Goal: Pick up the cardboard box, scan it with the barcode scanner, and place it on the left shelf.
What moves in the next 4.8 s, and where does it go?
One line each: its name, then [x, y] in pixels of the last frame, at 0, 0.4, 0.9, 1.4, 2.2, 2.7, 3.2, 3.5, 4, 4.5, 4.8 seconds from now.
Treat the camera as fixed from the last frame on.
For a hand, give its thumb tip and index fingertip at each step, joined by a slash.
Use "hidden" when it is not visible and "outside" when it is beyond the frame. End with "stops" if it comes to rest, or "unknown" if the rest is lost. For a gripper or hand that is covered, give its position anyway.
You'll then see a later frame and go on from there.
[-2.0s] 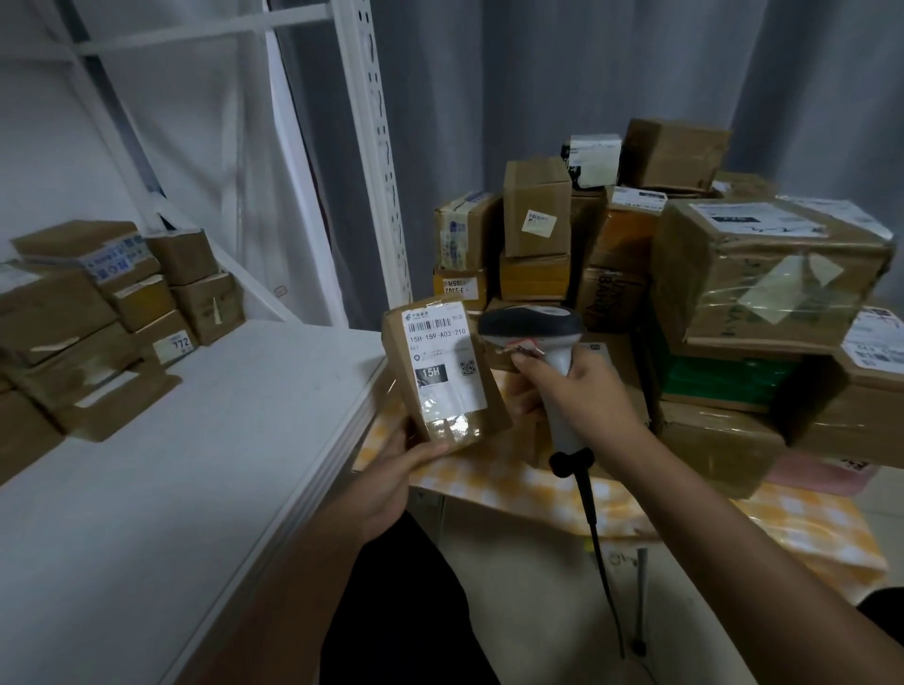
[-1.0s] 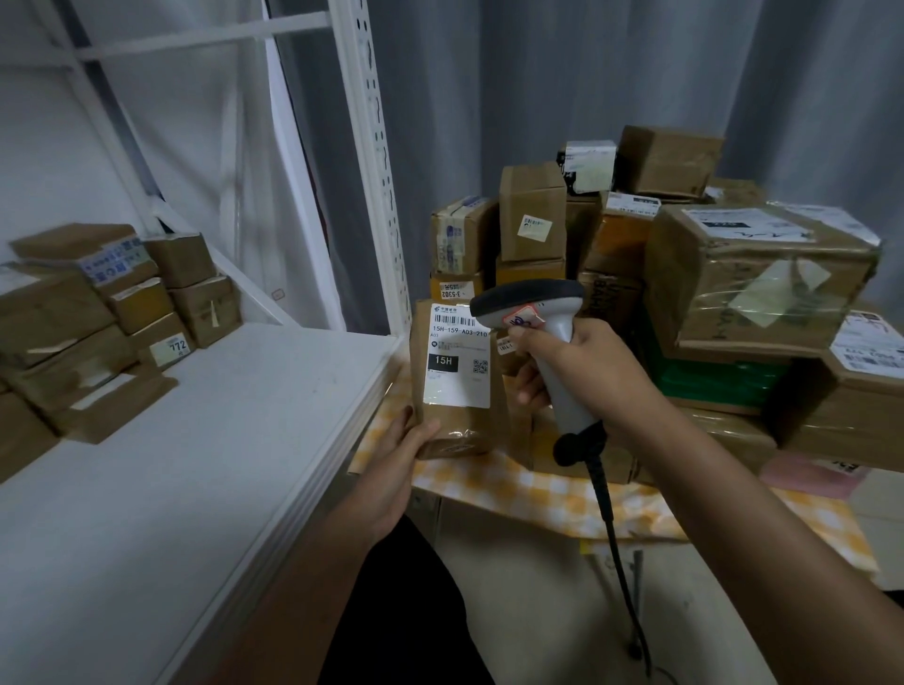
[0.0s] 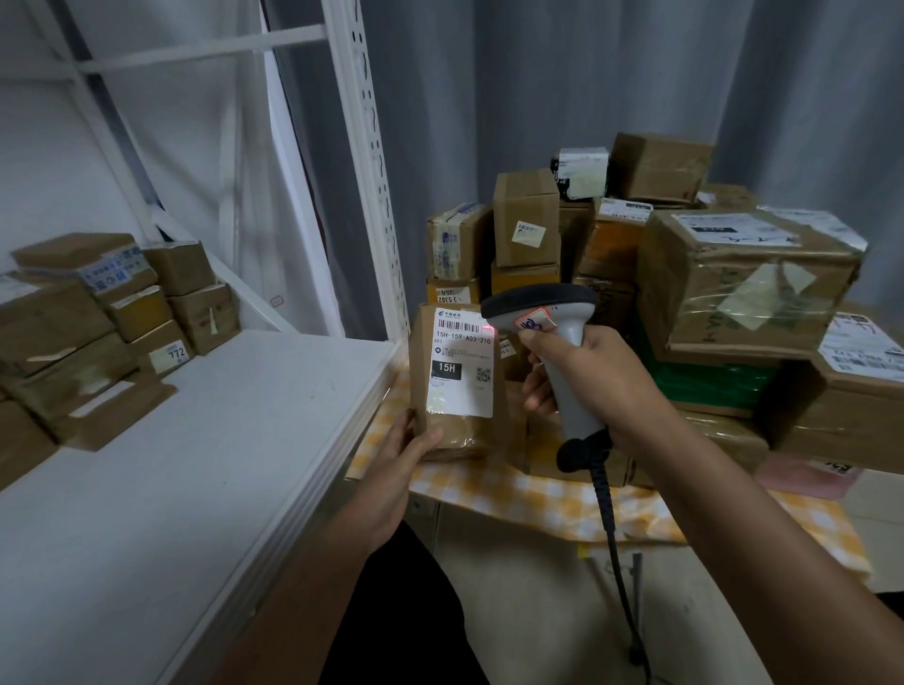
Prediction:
handheld barcode scanner: [559, 339] [548, 343] [347, 394] [273, 445] [249, 432] [376, 404] [600, 388] [622, 393] [617, 401] [559, 392] [561, 383]
cardboard box with 15H label and 8205 sticker: [456, 380] [441, 374] [101, 473] outside outside outside stops
cardboard box with white label and yellow patch: [568, 438] [568, 438] [568, 438] [568, 438] [568, 438] [568, 438] [568, 438] [586, 406] [578, 408] [516, 407] [474, 383]
left hand: [446, 433]/[437, 403] [410, 404]/[407, 383] [159, 451]/[81, 436] outside outside [249, 415]/[245, 384] [551, 394]/[541, 402] [577, 421]/[547, 406] [556, 423]/[531, 406] [489, 427]/[477, 408] [453, 409]/[427, 396]
right hand: [523, 335]/[526, 366] [511, 339]/[510, 362] [314, 409]/[331, 431] [245, 465]/[271, 477] [224, 451]/[248, 462] [354, 417]/[368, 435] [582, 392]/[598, 412] [599, 397]/[608, 414] [592, 404]/[602, 411] [539, 397]/[549, 406] [535, 387]/[542, 398]

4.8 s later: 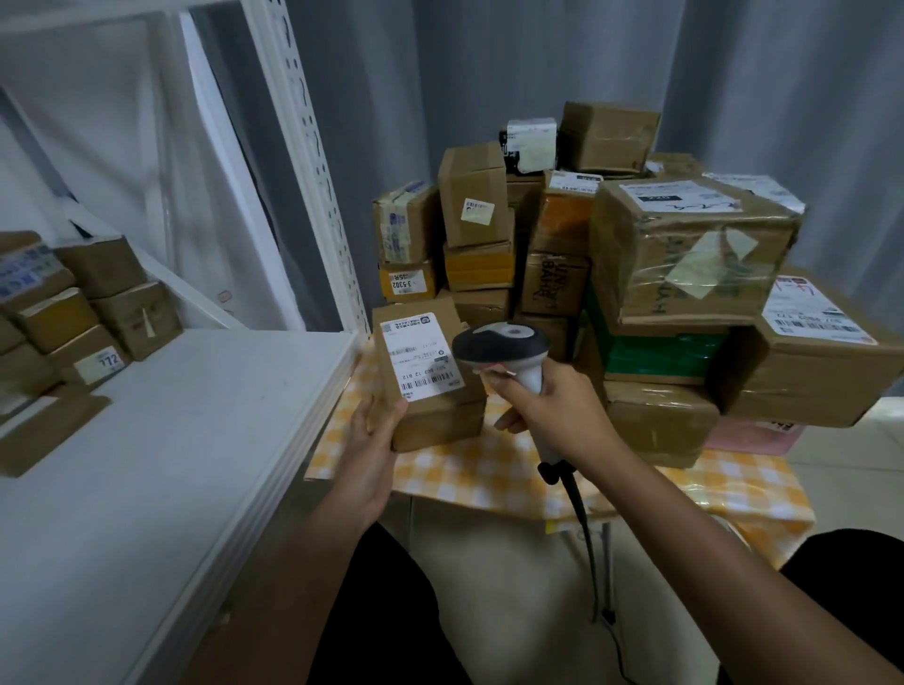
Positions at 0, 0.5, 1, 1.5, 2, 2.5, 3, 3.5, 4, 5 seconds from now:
handheld barcode scanner: [516, 366] [517, 357] [515, 372] [521, 370] [523, 369] [369, 338] [199, 458] [181, 456] [203, 450] [806, 86]
cardboard box with white label and yellow patch: [428, 371] [425, 370] [426, 371] [425, 373] [423, 374] [192, 376] outside outside outside hidden
left hand: [410, 400]/[384, 387] [413, 414]/[403, 396] [416, 418]/[408, 396] [412, 417]/[408, 391] [412, 410]/[407, 398] [146, 432]/[168, 415] outside outside outside [588, 242]/[561, 250]
right hand: [489, 372]/[498, 383] [486, 370]/[495, 395] [483, 388]/[499, 413] [490, 386]/[505, 409] [490, 382]/[503, 406] [335, 352]/[355, 375] [166, 488]/[215, 488] [150, 485]/[199, 483] [178, 473]/[219, 477] [763, 131]/[793, 143]

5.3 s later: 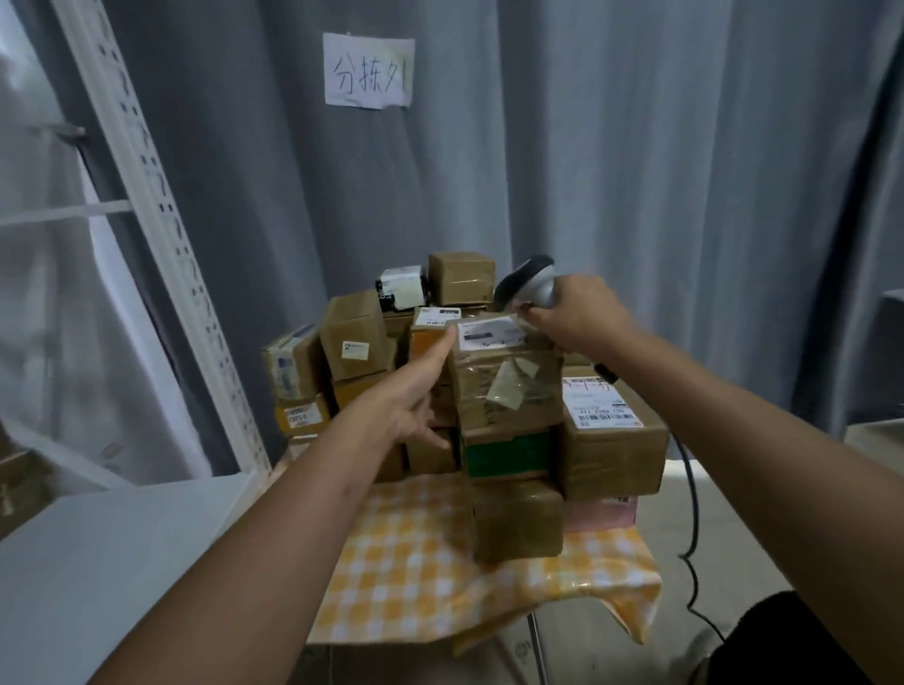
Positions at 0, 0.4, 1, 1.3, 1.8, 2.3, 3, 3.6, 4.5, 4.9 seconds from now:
handheld barcode scanner: [533, 287] [527, 276] [365, 329] [336, 398] [326, 429] [316, 427] [336, 416] [314, 401] outside outside
taped cardboard box with 220 label: [506, 371] [506, 366] [316, 433] [260, 486] [263, 494] [271, 487] [277, 479] [258, 477] hidden hidden
left hand: [466, 326]/[462, 364] [481, 342]/[483, 365] [294, 458]/[310, 447] [272, 521]/[265, 497] [282, 545]/[259, 512] [286, 539]/[269, 505] [295, 531]/[278, 501] [252, 502]/[269, 495] unknown
right hand: [522, 307]/[545, 305] [516, 297]/[538, 294] [352, 353]/[375, 349] [315, 424]/[335, 436] [303, 444]/[318, 464] [294, 441]/[307, 463] [311, 431]/[324, 453] [273, 413]/[280, 432] outside outside

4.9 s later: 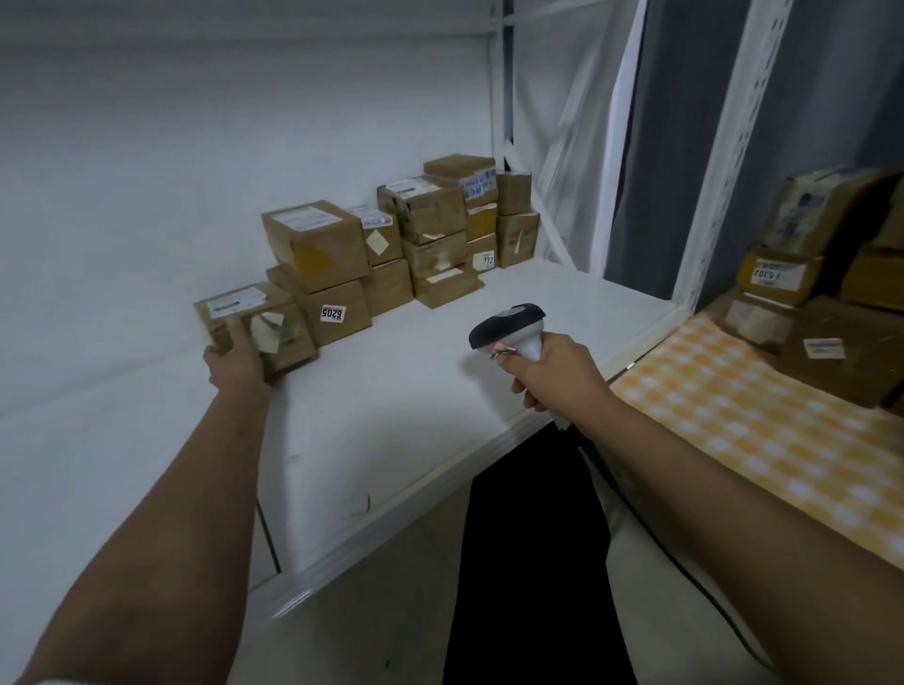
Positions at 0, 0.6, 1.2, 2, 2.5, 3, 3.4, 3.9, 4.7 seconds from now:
handheld barcode scanner: [518, 338] [507, 351] [693, 334] outside outside outside outside outside outside
cardboard box with green tape: outside outside outside outside outside outside [842, 342] [835, 371] [839, 374]
left hand: [230, 314]/[226, 343] [250, 363]/[222, 360] [596, 330]/[588, 303] outside outside outside [808, 386]/[783, 349] [812, 421]/[789, 392] [802, 419]/[788, 391]
right hand: [499, 348]/[511, 363] [490, 360]/[502, 375] [666, 347]/[680, 366] outside outside outside outside outside outside

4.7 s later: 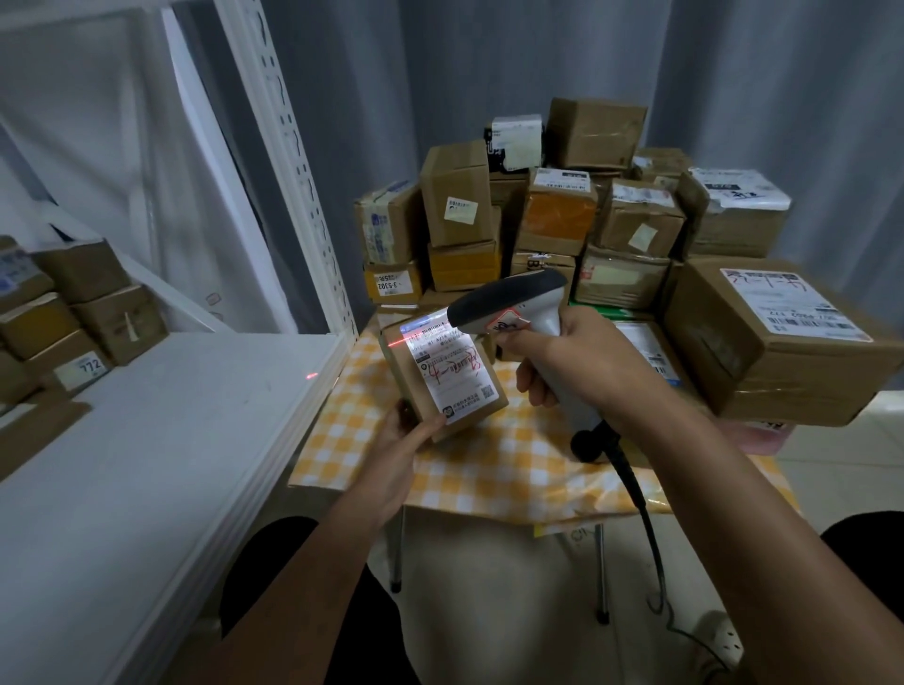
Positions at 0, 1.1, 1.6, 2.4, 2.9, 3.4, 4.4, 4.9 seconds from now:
handheld barcode scanner: [531, 321] [395, 332] [79, 515] [49, 573] [163, 474] [622, 288] outside [716, 277]
cardboard box with green tape: [444, 370] [225, 349] outside outside outside hidden hidden hidden
cardboard box with red handwriting on label: [781, 338] [781, 338] [781, 338] [781, 338] [781, 338] [781, 338] [742, 323] [520, 299]
left hand: [443, 415]/[433, 387] [204, 385]/[229, 372] outside outside outside [443, 383]/[459, 376] [737, 284]/[718, 292] [484, 306]/[498, 311]
right hand: [501, 333]/[508, 362] [371, 350]/[382, 367] [45, 561]/[107, 546] [34, 609]/[86, 600] [144, 512]/[179, 511] [596, 314]/[606, 332] [861, 268]/[857, 297] [661, 275]/[672, 300]

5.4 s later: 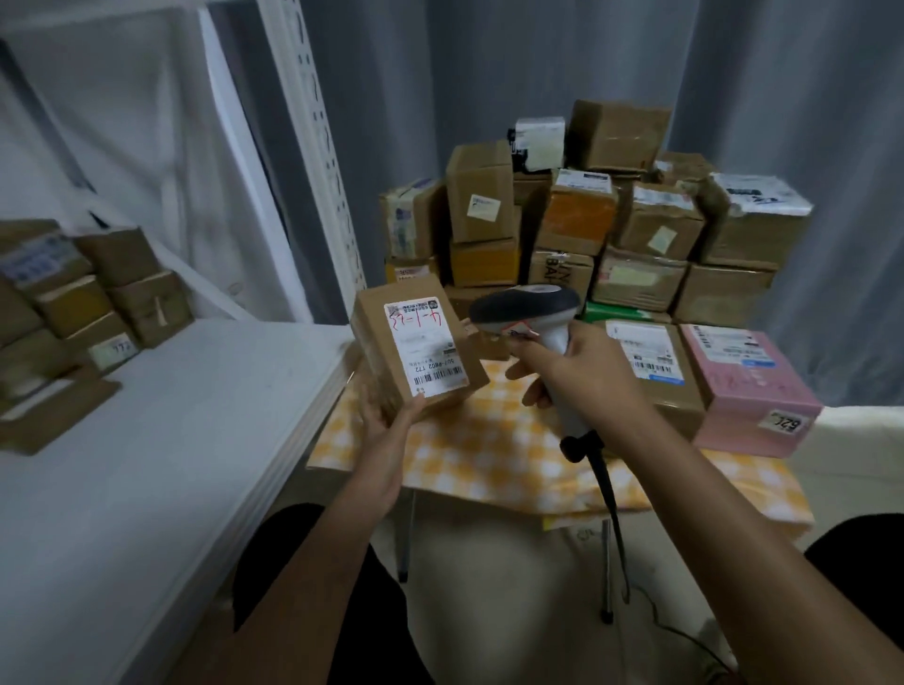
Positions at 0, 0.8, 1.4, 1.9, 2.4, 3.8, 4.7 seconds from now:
handheld barcode scanner: [542, 325] [526, 353] [528, 352] [536, 354] [453, 337] [201, 418] [189, 432]
cardboard box with red handwriting on label: [418, 346] [411, 345] [416, 345] [417, 344] [384, 373] outside outside
left hand: [433, 397]/[374, 371] [435, 404]/[413, 379] [435, 401]/[414, 377] [428, 401]/[411, 375] [367, 390]/[377, 395] outside outside
right hand: [513, 336]/[516, 354] [495, 368]/[503, 386] [497, 368]/[505, 389] [504, 368]/[517, 394] [430, 356]/[445, 384] [178, 442]/[212, 445] [164, 456]/[197, 460]

